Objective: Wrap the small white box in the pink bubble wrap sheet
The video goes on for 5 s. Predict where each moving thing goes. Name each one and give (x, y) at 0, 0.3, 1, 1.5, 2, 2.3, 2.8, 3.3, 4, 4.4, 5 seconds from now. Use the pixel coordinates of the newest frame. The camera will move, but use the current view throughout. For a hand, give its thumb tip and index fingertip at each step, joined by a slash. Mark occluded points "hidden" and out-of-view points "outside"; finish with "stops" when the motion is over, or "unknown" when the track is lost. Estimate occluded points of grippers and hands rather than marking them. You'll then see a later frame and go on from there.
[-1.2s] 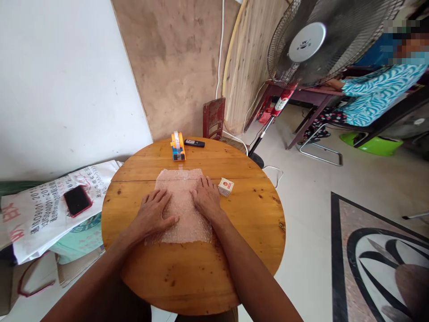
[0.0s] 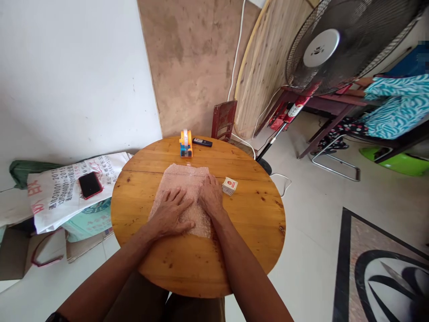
small white box: (230, 186) (230, 186) (203, 178) (185, 192) (183, 195) (182, 194) (183, 195) (183, 193) (184, 191) (184, 191) (182, 194)
pink bubble wrap sheet: (186, 197) (184, 196) (184, 196) (184, 196) (184, 196) (184, 196) (184, 196) (184, 205) (183, 182) stops
left hand: (192, 224)/(192, 201) (191, 225)/(192, 201) (193, 224)/(193, 201) (172, 209)/(175, 193) (172, 214)/(176, 189) (171, 212)/(175, 189) (169, 229)/(176, 222) (170, 225)/(173, 228) (173, 192)/(175, 193) (180, 187)/(179, 185) (183, 187)/(179, 190)
right hand: (203, 185)/(206, 176) (202, 185)/(200, 175) (203, 185)/(204, 172) (190, 200)/(186, 185) (186, 205)/(182, 186) (187, 205)/(182, 187) (187, 202)/(183, 191) unknown

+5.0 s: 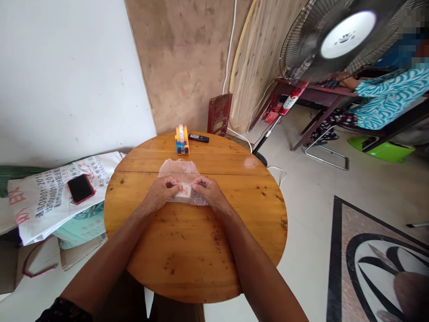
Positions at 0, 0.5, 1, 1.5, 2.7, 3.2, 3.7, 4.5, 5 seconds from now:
pink bubble wrap sheet: (182, 182) (184, 189) (187, 190) (187, 191) (180, 187) (181, 187) (186, 185) (194, 189) (194, 189)
left hand: (182, 187)/(177, 190) (180, 192)/(174, 194) (180, 194)/(174, 195) (181, 195)/(179, 186) (163, 189)/(160, 187) (164, 196)/(160, 192) (174, 192)/(170, 194) (183, 199)/(183, 199) (184, 198)/(186, 198)
right hand: (193, 185)/(195, 188) (194, 193)/(197, 193) (196, 195)/(196, 195) (197, 194)/(195, 195) (178, 205)/(175, 196) (178, 205)/(174, 197) (179, 204)/(176, 192) (212, 186)/(207, 185) (203, 199)/(209, 203)

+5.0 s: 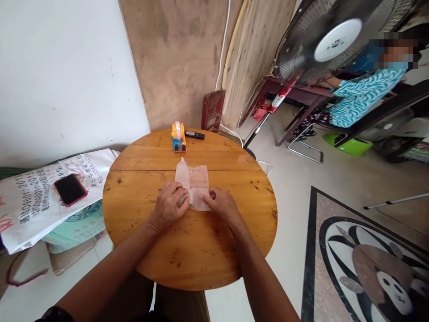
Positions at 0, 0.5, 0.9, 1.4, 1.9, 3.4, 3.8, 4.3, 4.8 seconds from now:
left hand: (186, 196)/(188, 196) (186, 196)/(188, 196) (187, 196)/(189, 196) (188, 198)/(190, 197) (189, 198)/(191, 199) (187, 206)/(192, 198) (188, 206)/(194, 192) (188, 206)/(195, 183) (190, 207)/(196, 197)
right hand: (203, 196)/(209, 199) (201, 197)/(207, 184) (197, 193)/(202, 178) (191, 192)/(197, 177) (194, 194)/(197, 179) (198, 193)/(192, 182) (190, 178)/(197, 182) (195, 183)/(193, 184) (194, 182)/(192, 184)

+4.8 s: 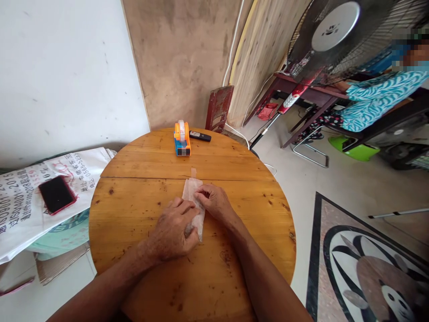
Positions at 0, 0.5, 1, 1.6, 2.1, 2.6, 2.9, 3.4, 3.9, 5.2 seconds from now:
pink bubble wrap sheet: (194, 206) (194, 205) (194, 204) (193, 203) (192, 198) (191, 204) (189, 209) (188, 225) (185, 229) (189, 214)
left hand: (193, 229)/(201, 216) (193, 228)/(201, 216) (192, 229)/(200, 216) (192, 227)/(201, 216) (190, 220)/(198, 210) (188, 217)/(188, 208) (188, 216)/(181, 204) (192, 219)/(188, 210) (182, 233)/(191, 215) (189, 202)/(191, 201)
right hand: (198, 194)/(195, 196) (197, 187)/(199, 186) (196, 188)/(199, 188) (195, 188)/(200, 190) (195, 181)/(200, 184) (195, 198)/(197, 197) (198, 206)/(198, 206) (198, 230)/(189, 228) (195, 238)/(182, 232) (189, 215)/(190, 187)

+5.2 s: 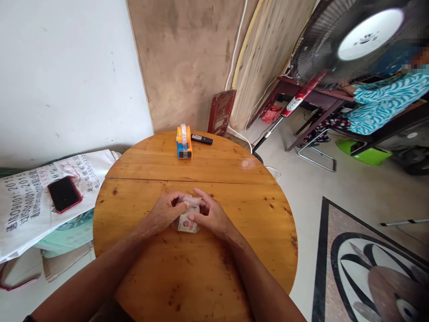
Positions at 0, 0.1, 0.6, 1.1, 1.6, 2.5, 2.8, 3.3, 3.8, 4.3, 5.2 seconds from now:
small white box: (188, 223) (188, 222) (188, 214) (188, 214) (190, 213) (189, 212) (186, 210) (185, 210) (182, 209) (183, 209) (187, 209)
pink bubble wrap sheet: (189, 216) (188, 215) (188, 212) (188, 210) (189, 209) (188, 211) (185, 210) (185, 211) (182, 210) (182, 210) (186, 210)
left hand: (190, 204)/(191, 203) (189, 200)/(190, 204) (187, 195)/(187, 196) (190, 210)/(186, 184) (190, 210)/(186, 183) (189, 207)/(185, 184) (188, 204)/(187, 190) (184, 207)/(187, 192) (185, 207)/(187, 200) (185, 206)/(186, 203) (183, 208)/(186, 203)
right hand: (189, 216)/(191, 189) (188, 214)/(192, 189) (192, 205)/(194, 189) (194, 202)/(195, 189) (193, 200)/(195, 188) (194, 196)/(194, 199) (190, 203)/(187, 206) (191, 203)/(187, 205) (189, 206)/(187, 211) (190, 206)/(186, 210) (203, 197)/(197, 197)

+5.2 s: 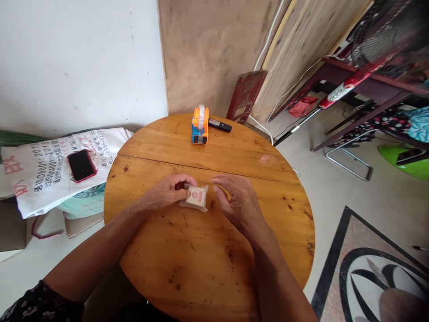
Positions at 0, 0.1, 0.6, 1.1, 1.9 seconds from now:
left hand: (192, 195)/(196, 190) (192, 195)/(196, 190) (192, 195)/(198, 182) (184, 187)/(190, 172) (190, 191)/(196, 176)
right hand: (216, 186)/(209, 185) (213, 189)/(204, 186) (214, 191)/(202, 183) (213, 192)/(207, 191) (199, 197)/(196, 201)

